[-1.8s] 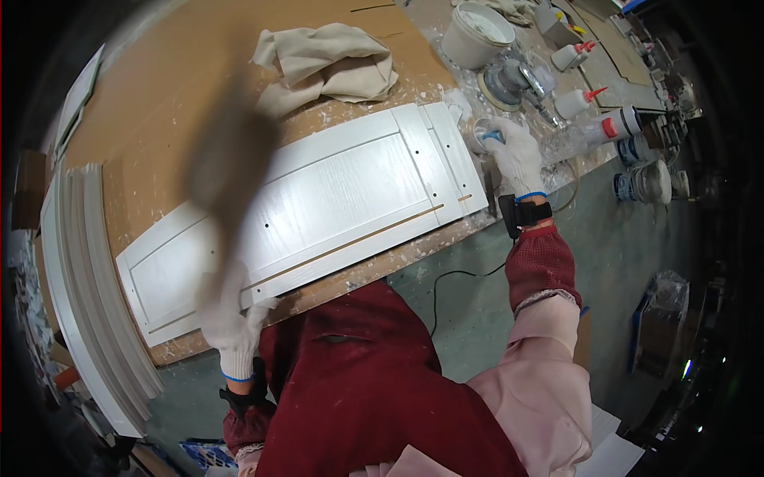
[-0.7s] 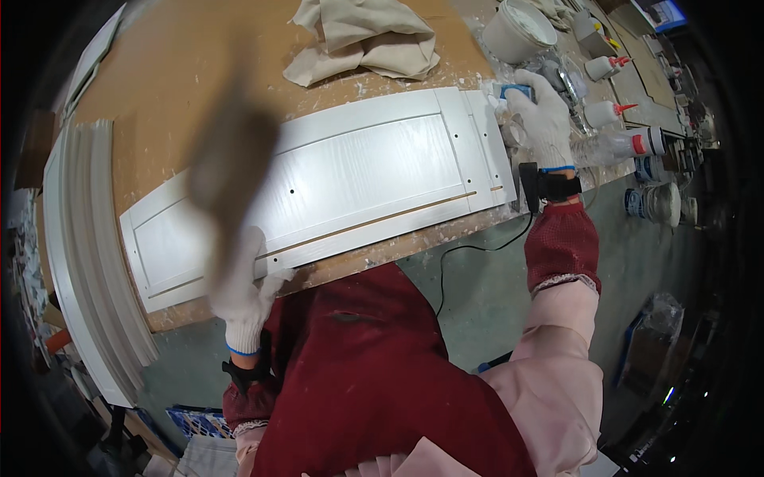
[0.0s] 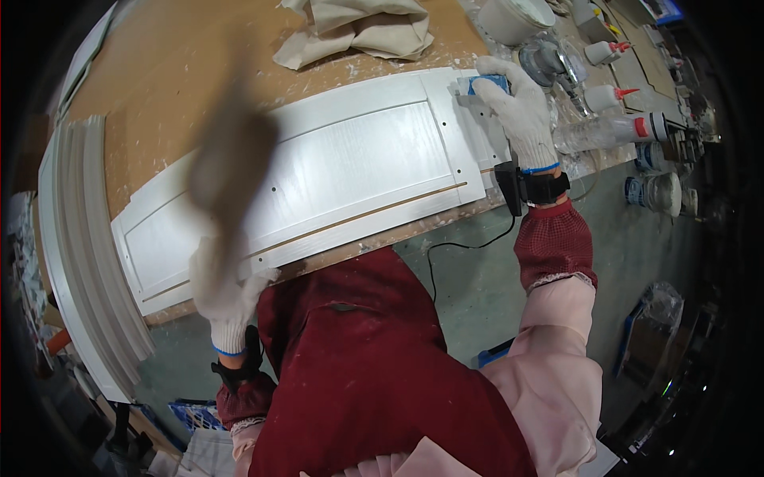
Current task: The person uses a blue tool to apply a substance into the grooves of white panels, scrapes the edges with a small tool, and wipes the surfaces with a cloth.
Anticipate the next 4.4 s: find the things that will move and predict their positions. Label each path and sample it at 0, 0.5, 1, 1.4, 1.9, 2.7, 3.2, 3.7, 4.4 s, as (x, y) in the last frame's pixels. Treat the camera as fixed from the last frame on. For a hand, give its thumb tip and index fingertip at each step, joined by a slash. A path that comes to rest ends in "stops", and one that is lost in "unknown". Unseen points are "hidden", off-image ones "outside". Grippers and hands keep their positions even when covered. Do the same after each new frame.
small blue applicator tool: (485, 85) (483, 95) (484, 101) (489, 112) (493, 130) (503, 163) (506, 188) (511, 189) (506, 121)
long white grooved panel: (300, 185) (300, 186) (302, 185) (305, 182) (308, 180) (314, 179) (318, 176) (320, 174) (312, 176)
left hand: (266, 272)/(235, 233) (265, 273)/(235, 232) (263, 272)/(234, 232) (264, 271)/(235, 231) (266, 268)/(233, 230) (265, 264)/(231, 229) (264, 263)/(230, 227) (266, 260)/(231, 223) (275, 266)/(253, 222)
right hand: (480, 83)/(482, 66) (479, 93)/(479, 76) (480, 99)/(479, 83) (482, 113)/(482, 96) (490, 130)/(488, 110) (498, 165)/(495, 145) (503, 190)/(502, 170) (508, 191)/(515, 170) (501, 122)/(501, 103)

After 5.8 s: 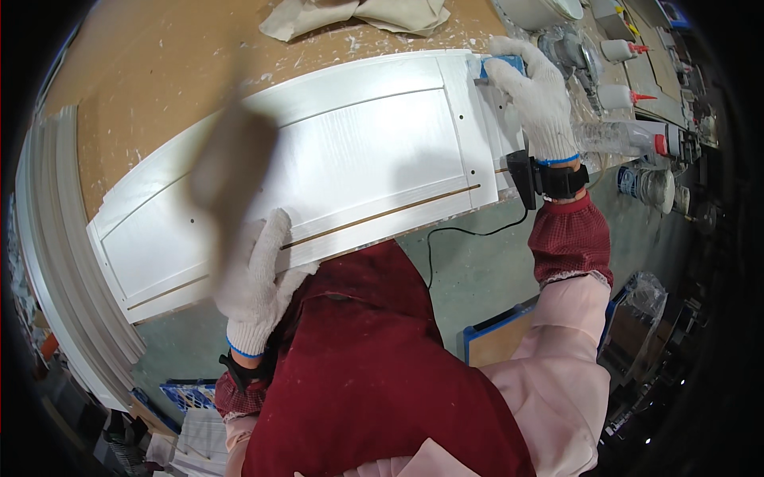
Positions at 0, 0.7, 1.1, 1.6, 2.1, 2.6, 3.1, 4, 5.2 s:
small blue applicator tool: (500, 66) (473, 46) (461, 45) (462, 50) (468, 63) (477, 72) (471, 74) (478, 75) (480, 97)
right hand: (491, 62)/(495, 44) (463, 46)/(469, 23) (451, 48)/(455, 23) (451, 54)/(457, 28) (456, 67)/(463, 39) (464, 74)/(472, 46) (460, 77)/(468, 47) (468, 77)/(473, 46) (466, 100)/(472, 69)

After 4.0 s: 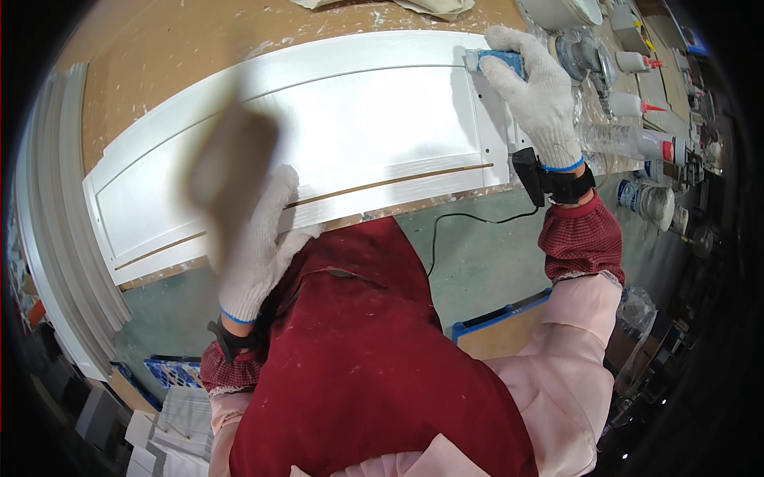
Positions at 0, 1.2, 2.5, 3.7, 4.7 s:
small blue applicator tool: (498, 61) (498, 81) (502, 110) (505, 139) (510, 163)
right hand: (489, 61)/(495, 34) (485, 83)/(493, 54) (495, 112)/(500, 82) (494, 140)/(501, 111) (498, 162)/(508, 137)

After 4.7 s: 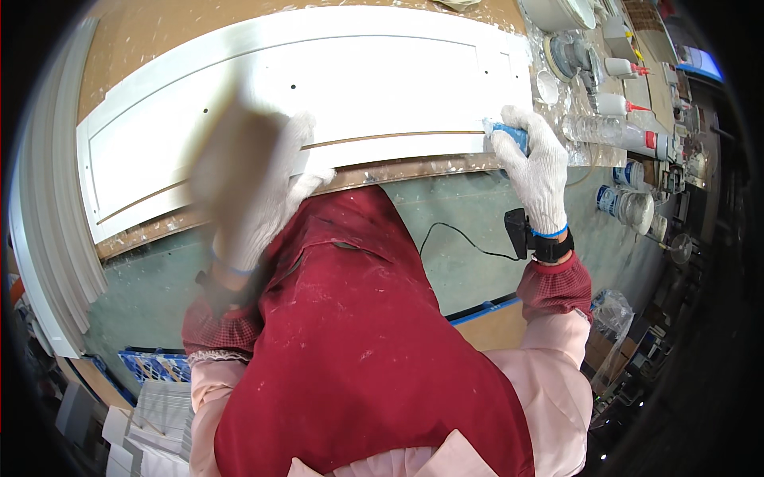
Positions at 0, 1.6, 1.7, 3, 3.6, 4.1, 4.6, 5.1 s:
small blue applicator tool: (509, 135) (518, 147) (512, 146) (514, 111) (517, 104) (506, 63) (505, 73) (509, 88)
right hand: (498, 132)/(508, 112) (506, 150)/(514, 131) (506, 148)/(514, 128) (506, 114)/(507, 92) (510, 103)/(514, 80) (506, 65)/(504, 42) (503, 78)/(498, 54) (507, 98)/(500, 74)

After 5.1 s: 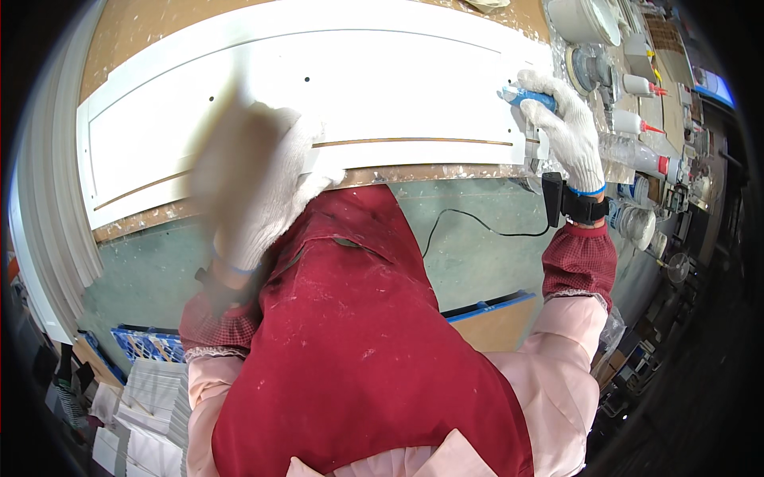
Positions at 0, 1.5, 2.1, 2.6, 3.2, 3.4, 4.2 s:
small blue applicator tool: (530, 98) (531, 81) (532, 57) (529, 64) (536, 91) (543, 119) (413, 128)
left hand: (337, 177)/(320, 121) (335, 177)/(316, 122) (335, 177)/(317, 122) (337, 174)/(320, 121) (337, 183)/(318, 132) (305, 203)/(276, 157) (120, 217)/(89, 228)
right hand: (527, 107)/(521, 81) (529, 84)/(524, 59) (528, 61)/(529, 38) (526, 70)/(522, 47) (533, 94)/(528, 73) (541, 122)/(539, 98) (398, 141)/(396, 97)

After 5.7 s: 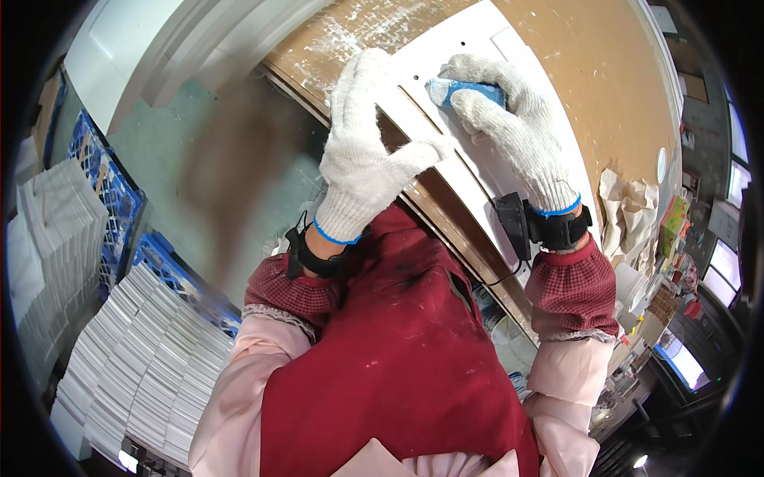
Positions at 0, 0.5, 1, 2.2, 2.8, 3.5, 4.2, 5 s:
small blue applicator tool: (470, 94) (483, 114) (497, 136) (501, 145) (514, 172) (539, 226) (531, 202) (503, 149)
long white grooved panel: (519, 149) (514, 152) (512, 153) (506, 151) (497, 145) (475, 144) (478, 141) (495, 141)
left hand: (430, 149)/(372, 61) (414, 142)/(368, 57) (422, 141)/(374, 60) (417, 140)/(370, 62) (417, 138)/(374, 58) (391, 125)/(359, 55) (397, 124)/(365, 55) (418, 130)/(383, 51)
right hand: (460, 101)/(452, 76) (470, 120)/(462, 95) (484, 144)/(476, 116) (491, 151)/(486, 121) (506, 182)/(500, 152) (533, 235)/(528, 204) (524, 213)/(517, 183) (491, 161)/(487, 133)

